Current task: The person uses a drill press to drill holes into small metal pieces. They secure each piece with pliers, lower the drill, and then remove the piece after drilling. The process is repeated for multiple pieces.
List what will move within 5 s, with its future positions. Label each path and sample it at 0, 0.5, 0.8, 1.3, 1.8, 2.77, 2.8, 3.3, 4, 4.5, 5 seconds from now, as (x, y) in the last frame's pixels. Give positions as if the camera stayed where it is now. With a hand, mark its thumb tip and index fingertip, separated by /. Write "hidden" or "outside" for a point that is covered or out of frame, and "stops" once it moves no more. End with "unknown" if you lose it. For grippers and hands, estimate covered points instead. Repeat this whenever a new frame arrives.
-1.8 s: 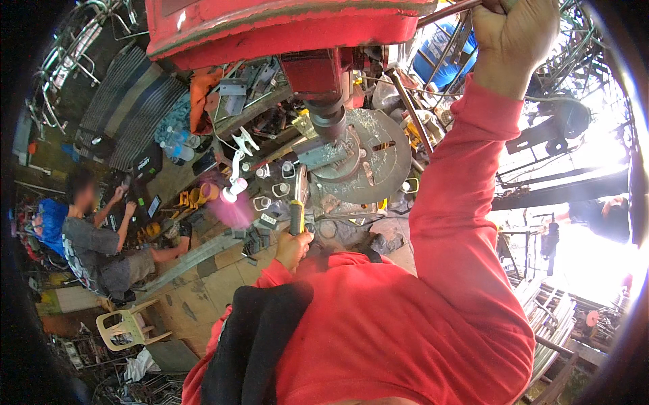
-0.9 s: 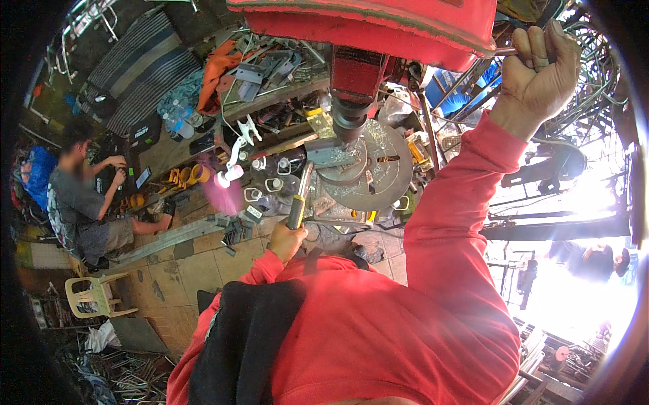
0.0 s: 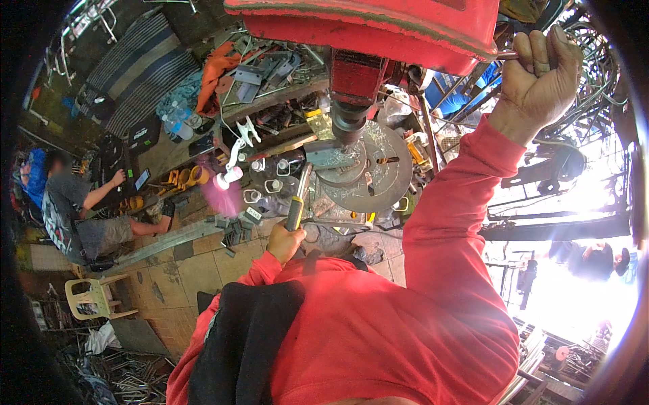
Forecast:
drill press metal feed lever: (507, 56) (508, 57) (508, 58) (509, 54) (508, 59) (508, 61) (507, 61) (503, 62) (501, 63) (502, 67) (505, 71)
right hand: (554, 32)/(562, 65) (554, 34)/(564, 65) (557, 36)/(564, 66) (551, 27)/(558, 50) (555, 35)/(562, 65) (558, 40)/(564, 74) (558, 40)/(565, 75) (558, 42)/(565, 78) (559, 46)/(566, 81) (560, 50)/(566, 85) (565, 67)/(574, 89)

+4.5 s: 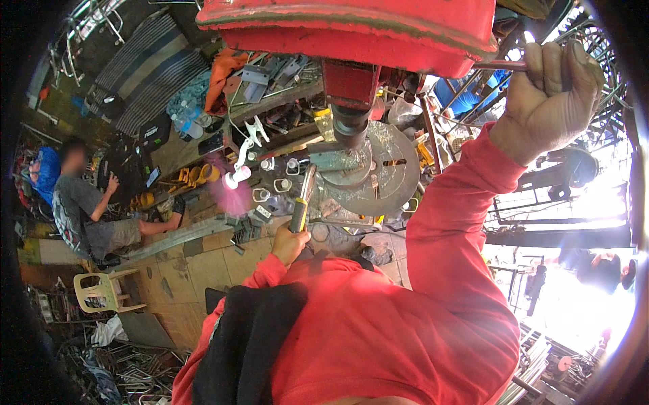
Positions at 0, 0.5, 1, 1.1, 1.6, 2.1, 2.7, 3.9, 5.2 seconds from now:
locking pliers with black and yellow handle: (303, 199) (303, 200) (304, 201) (304, 202) (310, 203) (308, 204) (294, 186) (312, 174) (317, 175)
grey metal angle bracket: (333, 158) (333, 158) (334, 160) (334, 160) (335, 159) (335, 159) (333, 153) (335, 142) (338, 143)
drill press metal feed lever: (509, 66) (512, 70) (514, 73) (514, 73) (509, 74) (510, 78) (507, 78) (485, 52) (492, 57)
left hand: (309, 234)/(306, 233) (308, 234)/(305, 233) (310, 236)/(307, 235) (310, 237)/(307, 236) (316, 240)/(314, 240) (314, 239)/(311, 238) (296, 220)/(294, 218) (322, 216)/(320, 210) (329, 211)/(325, 218)
right hand: (571, 48)/(579, 87) (577, 66)/(588, 91) (579, 79)/(591, 98) (579, 81)/(590, 101) (577, 73)/(584, 109) (578, 80)/(589, 112) (581, 92)/(586, 120) (554, 10)/(566, 39) (559, 19)/(563, 36)

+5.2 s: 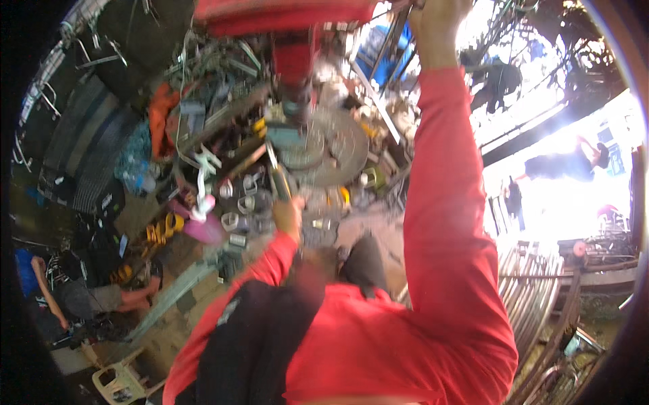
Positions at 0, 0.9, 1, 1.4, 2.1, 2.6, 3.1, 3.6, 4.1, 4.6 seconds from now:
locking pliers with black and yellow handle: (277, 172) (284, 158) (285, 160) (288, 166) (279, 169) (295, 167) (300, 164) (280, 170) (252, 190) (309, 195)
grey metal angle bracket: (286, 137) (293, 127) (293, 128) (289, 132) (284, 133) (300, 132) (305, 131) (286, 136) (245, 152) (319, 164)
drill press metal feed lever: (390, 12) (388, 17) (415, 3) outside outside (418, 17) (409, 39) (400, 62) (403, 47) (419, 50)
left hand: (300, 201)/(298, 208) (304, 188)/(302, 194) (304, 187)/(303, 192) (310, 191)/(310, 196) (305, 198)/(301, 199) (316, 195)/(311, 196) (319, 193)/(313, 195) (309, 201)/(302, 202) (287, 209)/(273, 206) (315, 209)/(300, 209)
right hand: outside outside outside (266, 77)/(256, 50) (241, 70)/(238, 52) (279, 52)/(269, 26) (283, 88)/(294, 58) (468, 52)/(478, 53) (489, 31)/(466, 15) (381, 175)/(390, 159)

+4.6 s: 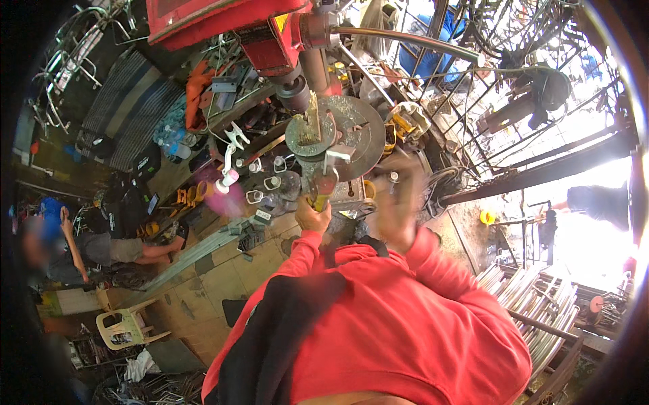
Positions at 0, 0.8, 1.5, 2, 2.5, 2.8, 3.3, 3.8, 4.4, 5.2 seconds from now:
locking pliers with black and yellow handle: (326, 185) (319, 214) (264, 195) (262, 175) (262, 181) (232, 195) (250, 230) (257, 242) (221, 189) (244, 172)
grey metal angle bracket: (340, 156) (322, 197) (289, 146) (289, 127) (289, 136) (240, 153) (263, 196) (277, 211) (237, 133) (272, 128)
worn yellowish wooden block: (312, 119) (312, 119) (312, 119) hidden hidden hidden (310, 184) (302, 192) (289, 137) (295, 121)
left hand: (329, 200)/(313, 198) (323, 232)/(317, 224) (267, 233)/(267, 225) (262, 211)/(265, 202) (257, 214)/(263, 201) (237, 224)/(239, 214) (251, 251)/(251, 246) (256, 263)/(258, 257) (227, 220)/(228, 206) (240, 205)/(246, 184)
right hand: (375, 180)/(388, 164) (300, 221)/(310, 217) (362, 139)/(371, 132) (338, 119)/(330, 109) (338, 98)/(342, 92) (357, 155)/(364, 148) (306, 197)/(316, 194) (301, 200)/(306, 200) (307, 159)/(310, 134) (302, 148)/(320, 128)

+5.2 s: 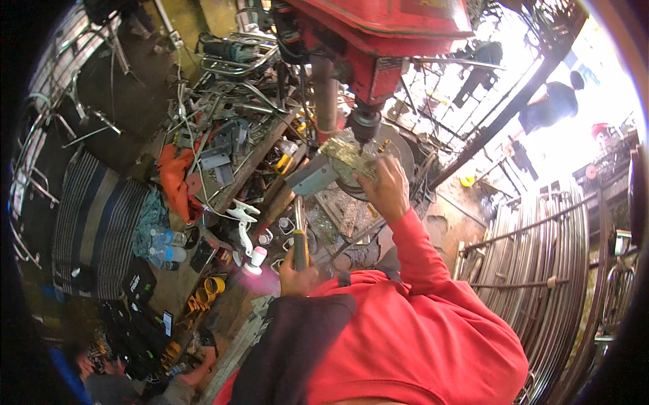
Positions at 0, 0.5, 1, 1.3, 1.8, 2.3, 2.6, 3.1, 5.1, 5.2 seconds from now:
locking pliers with black and yellow handle: (300, 233) (307, 224) (314, 223) (320, 209) (342, 205) (338, 203) (337, 202) (341, 201) (345, 199) (346, 198)
grey metal angle bracket: (311, 177) (318, 167) (327, 171) (336, 160) (355, 153) (360, 156) (361, 156) (363, 154) stops
worn yellowish wooden block: (348, 157) (352, 164) (352, 164) (368, 165) (333, 151) stops
left hand: (314, 267)/(307, 244) (319, 262)/(311, 235) (326, 260)/(322, 241) (330, 247)/(327, 229) (355, 239)/(350, 221) (344, 241)/(341, 214) (343, 241)/(343, 220) (348, 237)/(345, 211) (354, 227)/(346, 219) (355, 226)/(347, 219)
right hand: (358, 181)/(369, 156) (331, 78)/(325, 42) (312, 98)/(316, 79) (372, 172)/(385, 147) (362, 184)/(374, 159) (352, 197)/(380, 154) (356, 190)/(383, 150) (367, 184)/(382, 135) unknown

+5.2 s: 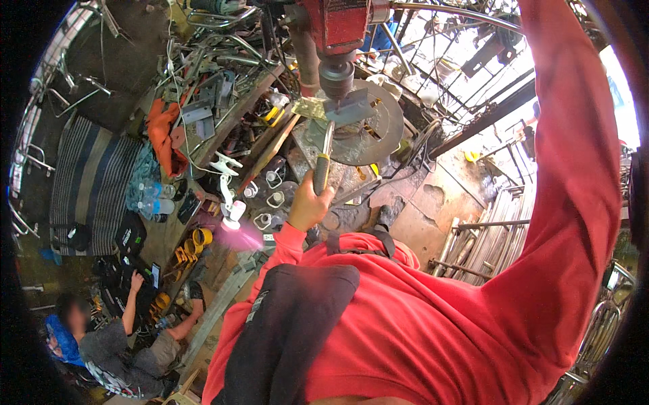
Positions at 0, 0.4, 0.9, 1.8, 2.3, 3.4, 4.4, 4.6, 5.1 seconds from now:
drill press metal feed lever: (461, 11) (426, 9) (420, 17) (420, 18) (418, 18) (417, 18) (408, 17) (410, 15) hidden
left hand: (330, 189)/(324, 181) (327, 181)/(315, 171) (324, 186)/(315, 174) (323, 189)/(316, 178) (324, 189)/(316, 179) (322, 187)/(315, 178) (315, 183)/(318, 193) (319, 186)/(313, 199) (322, 185)/(314, 197)

